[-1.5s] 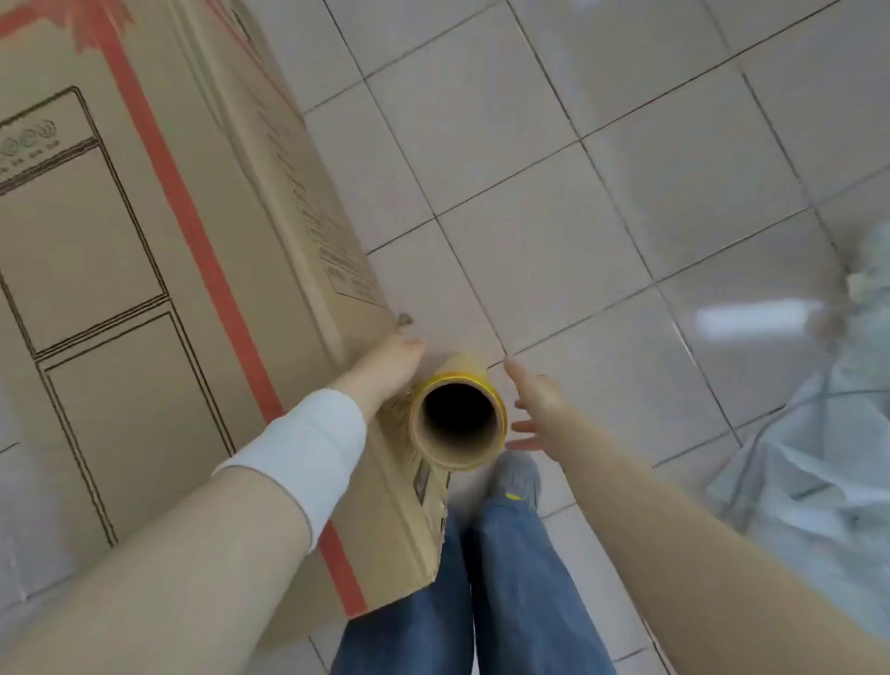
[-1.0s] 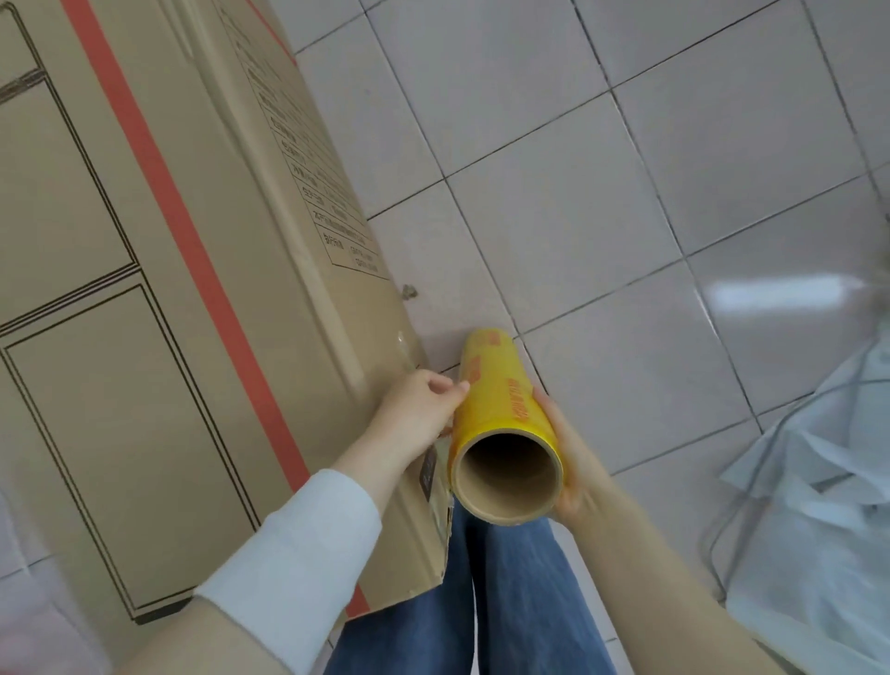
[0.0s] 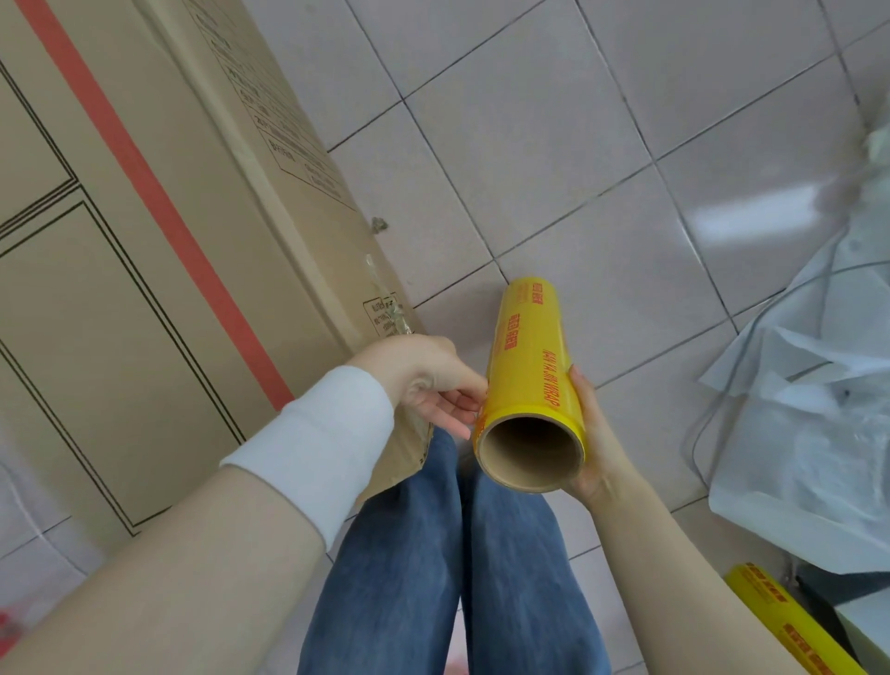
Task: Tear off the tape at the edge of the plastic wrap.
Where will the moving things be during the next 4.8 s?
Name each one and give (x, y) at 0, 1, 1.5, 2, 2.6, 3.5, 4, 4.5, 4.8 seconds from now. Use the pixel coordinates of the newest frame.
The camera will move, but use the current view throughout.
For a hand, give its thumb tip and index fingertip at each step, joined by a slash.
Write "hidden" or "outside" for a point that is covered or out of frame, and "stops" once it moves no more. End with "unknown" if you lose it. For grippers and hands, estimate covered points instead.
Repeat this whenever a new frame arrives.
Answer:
yellow roll of plastic wrap: (530, 383) (544, 396) (533, 398) (554, 389) (598, 378) (616, 365) (555, 383) (547, 390) (555, 389)
left hand: (485, 406)/(483, 409) (534, 401)/(512, 414) (508, 417)/(497, 430) (524, 399)/(536, 372) (583, 365)/(603, 349) (600, 322)/(596, 328) (509, 357)/(520, 372) (513, 398)/(505, 408) (522, 415)/(515, 421)
right hand: (561, 365)/(517, 381) (579, 386)/(518, 392) (563, 387)/(513, 397) (590, 374)/(524, 382) (601, 382)/(583, 381) (612, 360)/(577, 353) (582, 375)/(543, 384) (561, 399)/(554, 379) (572, 403)/(562, 378)

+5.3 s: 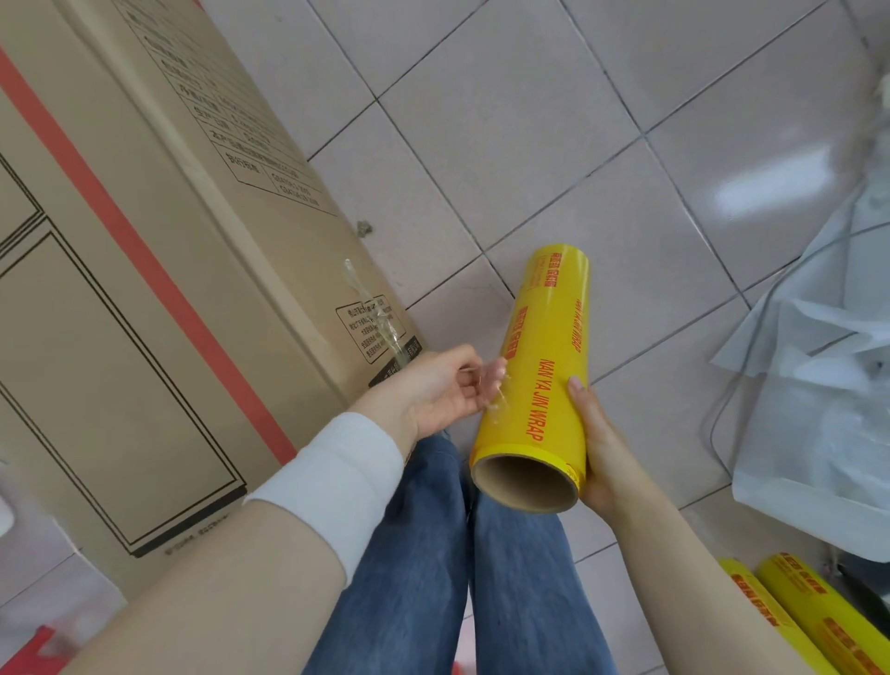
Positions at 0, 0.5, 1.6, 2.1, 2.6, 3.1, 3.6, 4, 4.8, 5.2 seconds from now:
yellow roll of plastic wrap: (540, 379) (519, 396) (499, 423) (534, 390) (542, 397) (545, 411) (546, 421) (547, 408) (516, 392) (519, 394)
left hand: (492, 359)/(501, 362) (480, 341)/(483, 340) (478, 349)/(477, 351) (501, 294)/(499, 313) (503, 277)/(499, 283) (484, 255)/(492, 264) (496, 236)/(504, 244) (492, 290)/(476, 303) (479, 406)/(464, 400) (438, 359)/(422, 362)
right hand: (566, 386)/(544, 370) (542, 400)/(526, 390) (515, 390)/(499, 400) (546, 392)/(548, 355) (559, 403)/(550, 362) (557, 419)/(553, 367) (540, 417)/(551, 376) (558, 386)/(552, 375) (538, 335)/(518, 363) (544, 335)/(523, 363)

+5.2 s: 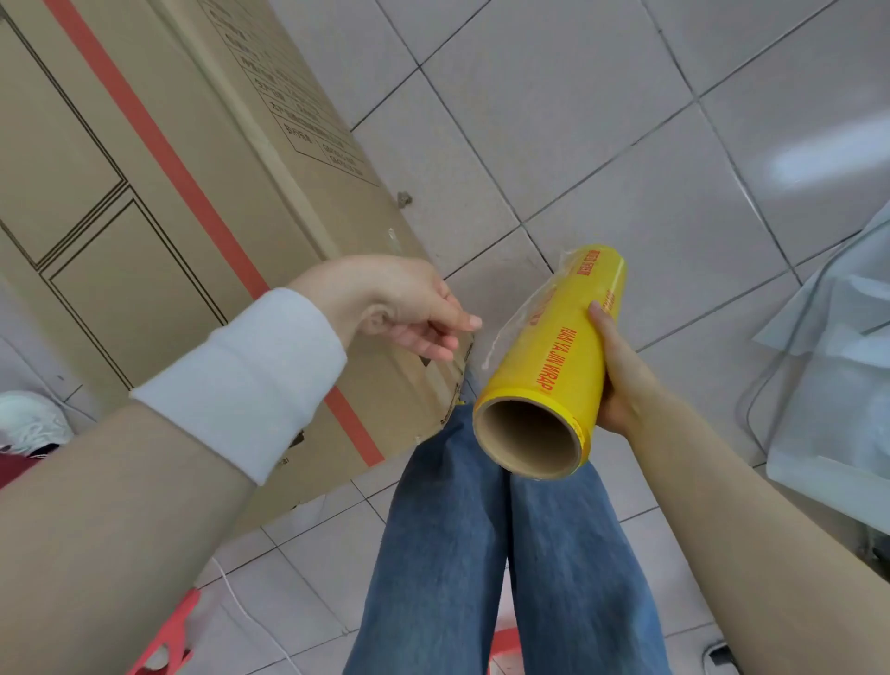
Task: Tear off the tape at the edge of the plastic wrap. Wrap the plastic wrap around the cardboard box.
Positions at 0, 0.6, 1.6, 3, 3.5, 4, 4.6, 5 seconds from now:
yellow roll of plastic wrap: (553, 362) (539, 385) (540, 397) (485, 417) (479, 426) (478, 419) stops
left hand: (482, 323)/(467, 325) (503, 380)/(488, 389) (522, 350)/(514, 356) (423, 368)/(439, 383) (459, 356)/(430, 375) (481, 339)/(478, 347) (477, 320)/(480, 327) (481, 314)/(479, 316)
right hand: (582, 305)/(558, 333) (567, 337)/(543, 361) (570, 374)/(525, 392) (487, 388)/(531, 401) (510, 364)/(520, 394) (500, 378)/(504, 389) (511, 361)/(507, 375) (511, 361)/(510, 375)

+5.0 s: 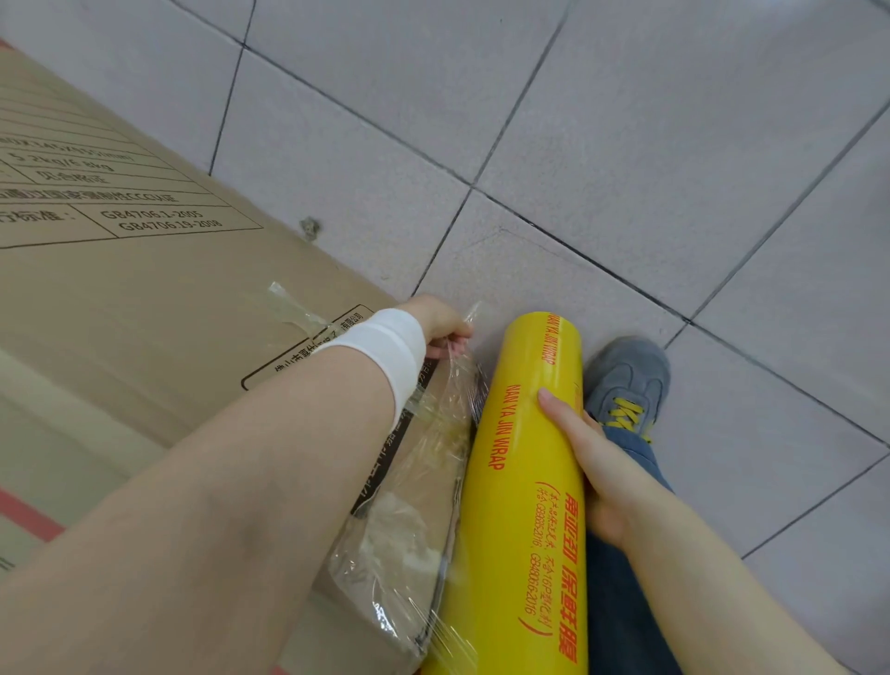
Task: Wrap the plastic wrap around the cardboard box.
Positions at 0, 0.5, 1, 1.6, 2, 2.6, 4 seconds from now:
yellow roll of plastic wrap: (523, 498) (528, 485) (527, 476) (531, 480) (531, 492) (530, 515) (504, 618)
left hand: (470, 331)/(467, 336) (432, 330)/(429, 322) (444, 343)/(443, 331) (445, 369)/(453, 364) (452, 359)/(460, 343) (463, 351)/(439, 327) outside
right hand: (531, 401)/(546, 401) (495, 343)/(558, 336) (493, 343)/(552, 335) (492, 348)/(548, 348) (520, 376)/(548, 393) (513, 381)/(530, 414) (516, 528)/(498, 525)

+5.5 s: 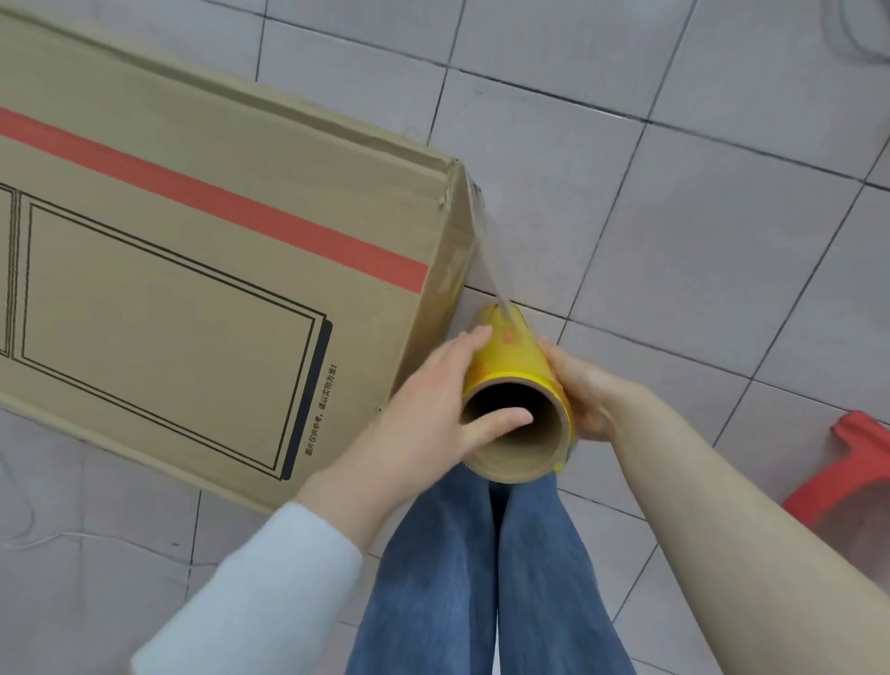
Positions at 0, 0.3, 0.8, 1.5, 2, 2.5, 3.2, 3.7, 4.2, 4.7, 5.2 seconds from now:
yellow roll of plastic wrap: (512, 392) (508, 406) (505, 456) (480, 526) (454, 546) (429, 572) (391, 588) (343, 601) (321, 606) (276, 598) (226, 596)
left hand: (523, 407)/(501, 324) (484, 404)/(480, 366) (510, 476)/(499, 412) (485, 568)/(471, 466) (429, 623)/(422, 536) (428, 614)/(419, 525) (372, 639)/(391, 540) (313, 634)/(332, 567) (313, 645)/(342, 559) (231, 620)/(250, 578) (191, 646)/(243, 576)
right hand: (528, 331)/(511, 383) (538, 369)/(491, 400) (520, 390)/(499, 424) (484, 450)/(478, 467) (484, 491)/(460, 511) (460, 511)/(444, 527) (410, 525)/(426, 529) (378, 575)/(338, 592) (367, 580)/(326, 583) (325, 569)/(285, 567) (281, 576)/(242, 564)

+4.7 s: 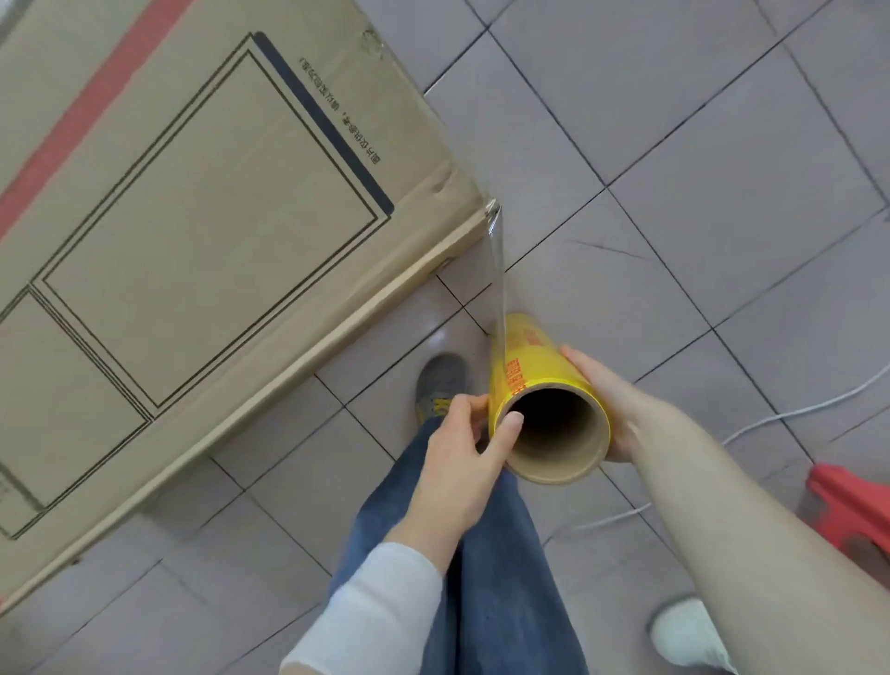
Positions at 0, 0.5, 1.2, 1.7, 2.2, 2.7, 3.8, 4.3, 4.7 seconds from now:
yellow roll of plastic wrap: (542, 397) (507, 446) (414, 481) (368, 518) (320, 532) (276, 554) (218, 589) (188, 614) (170, 634)
left hand: (516, 412)/(497, 392) (511, 461)/(491, 399) (411, 488)/(409, 418) (363, 540)/(354, 466) (281, 574)/(296, 503) (268, 591)/(294, 503) (148, 647)/(186, 566) (156, 674)/(201, 577) outside/(136, 620)
right hand: (554, 347)/(531, 400) (534, 404)/(499, 442) (462, 453)/(421, 468) (392, 472)/(372, 497) (363, 494)/(331, 507) (297, 492)/(298, 515) (277, 556)/(269, 553) (234, 562)/(234, 567) (219, 592)/(202, 588)

